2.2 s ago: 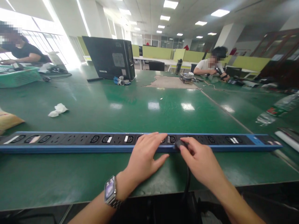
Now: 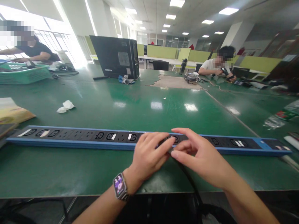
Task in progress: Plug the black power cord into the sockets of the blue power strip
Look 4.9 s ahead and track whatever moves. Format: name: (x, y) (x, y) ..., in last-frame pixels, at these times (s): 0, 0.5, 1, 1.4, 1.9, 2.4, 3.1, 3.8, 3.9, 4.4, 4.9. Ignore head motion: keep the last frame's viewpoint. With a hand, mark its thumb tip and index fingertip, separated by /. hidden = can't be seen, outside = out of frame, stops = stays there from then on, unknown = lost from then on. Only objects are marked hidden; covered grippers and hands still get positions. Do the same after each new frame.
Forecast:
black power cord with plug: (169, 148) (120, 137) (153, 136) (154, 135) (153, 134) (153, 136) (190, 139) (186, 138) (186, 139) (227, 129) (227, 140)
left hand: (163, 149)/(171, 138) (116, 141)/(121, 132) (149, 138)/(154, 131) (149, 137)/(155, 131) (148, 138)/(152, 130) (152, 139)/(157, 132) (152, 142)/(153, 135) stops
right hand: (175, 150)/(172, 134) (186, 136)/(185, 134) (187, 136)/(185, 134) (187, 136)/(185, 135) (187, 136)/(185, 134) (187, 135)/(186, 134) (190, 136)/(190, 136) (187, 138)/(186, 137) (186, 138)/(186, 137) (223, 128)/(229, 128) (229, 140)/(229, 139)

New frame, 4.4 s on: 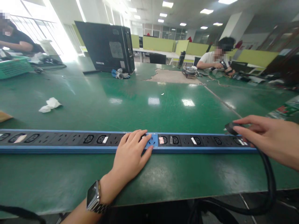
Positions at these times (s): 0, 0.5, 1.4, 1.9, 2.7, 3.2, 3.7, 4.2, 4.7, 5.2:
black power cord with plug: (232, 129) (230, 140) (110, 139) (113, 135) (176, 157) (189, 138) (227, 124) (230, 139) (155, 162) (106, 141)
left hand: (150, 145)/(152, 136) (150, 146)/(151, 136) (119, 143)/(116, 134) (125, 140)/(125, 127) (168, 162)/(178, 139) (154, 151)/(155, 134) (153, 151)/(156, 134) (153, 151)/(155, 134) (158, 156)/(162, 138) (116, 145)/(116, 134)
right hand: (229, 128)/(234, 127) (232, 139)/(232, 138) (191, 139)/(190, 136) (192, 138)/(191, 136) (175, 159)/(174, 150) (186, 137)/(188, 144) (223, 127)/(223, 122) (228, 139)/(228, 137) (168, 158)/(166, 141) (189, 140)/(189, 136)

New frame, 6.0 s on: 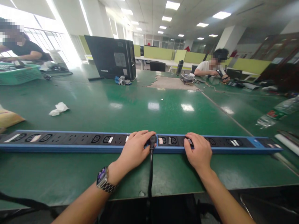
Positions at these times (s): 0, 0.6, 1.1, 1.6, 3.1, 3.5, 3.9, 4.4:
black power cord with plug: (153, 140) (178, 145) (186, 139) (187, 139) (224, 139) (242, 122) (145, 142) (115, 139)
left hand: (154, 143)/(157, 134) (171, 149)/(180, 129) (162, 148)/(163, 136) (162, 148)/(162, 135) (162, 147)/(161, 135) (164, 149)/(163, 133) (144, 147)/(145, 132) (116, 142)/(121, 133)
right hand: (187, 140)/(186, 137) (174, 147)/(174, 139) (186, 136)/(183, 136) (187, 137)/(183, 136) (222, 138)/(220, 137) (231, 125)/(230, 123) (181, 140)/(178, 131) (192, 142)/(191, 142)

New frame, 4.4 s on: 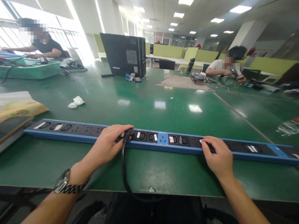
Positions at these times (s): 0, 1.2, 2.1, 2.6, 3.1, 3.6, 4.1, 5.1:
black power cord with plug: (128, 134) (158, 133) (201, 140) (199, 140) (244, 136) (240, 145) (199, 144) (132, 135)
left hand: (129, 137)/(133, 128) (158, 136)/(159, 127) (186, 147)/(188, 127) (177, 146)/(177, 134) (177, 146)/(176, 133) (177, 146)/(176, 134) (201, 160)/(205, 140) (129, 145)/(136, 134)
right hand: (204, 143)/(203, 143) (205, 144)/(203, 144) (200, 138)/(197, 137) (197, 137)/(197, 140) (242, 133)/(241, 135) (237, 143)/(234, 143) (212, 150)/(201, 137) (208, 145)/(207, 140)

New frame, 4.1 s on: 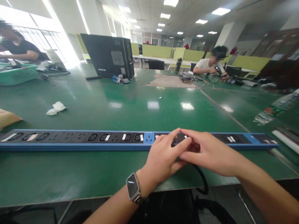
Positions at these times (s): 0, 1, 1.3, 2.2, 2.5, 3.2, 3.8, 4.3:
black power cord with plug: (180, 139) (115, 137) (146, 129) (151, 135) (148, 135) (149, 133) (149, 136) (148, 133)
left hand: (183, 154)/(185, 135) (112, 147)/(119, 136) (140, 138)/(146, 128) (147, 141)/(153, 134) (144, 141)/(149, 133) (146, 139)/(152, 132) (144, 144)/(151, 135) (138, 143)/(151, 135)
right hand: (189, 144)/(182, 133) (193, 139)/(192, 135) stops

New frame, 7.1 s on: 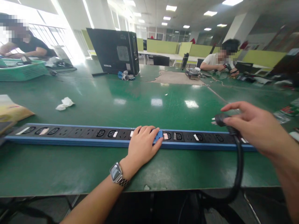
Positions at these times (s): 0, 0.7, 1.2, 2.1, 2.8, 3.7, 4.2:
black power cord with plug: (221, 120) (232, 136) (238, 129) (121, 136) (120, 136) (158, 136) (193, 136)
left hand: (161, 139)/(159, 131) (161, 138)/(159, 131) (162, 138)/(161, 129) (128, 138)/(129, 131) (126, 140)/(131, 128) (160, 139)/(164, 130) (189, 145)/(192, 123)
right hand: (215, 121)/(213, 118) (231, 134)/(229, 133) (233, 130)/(232, 129) (200, 139)/(199, 139) (201, 140)/(200, 139) (201, 139)/(199, 139) (193, 138)/(190, 133)

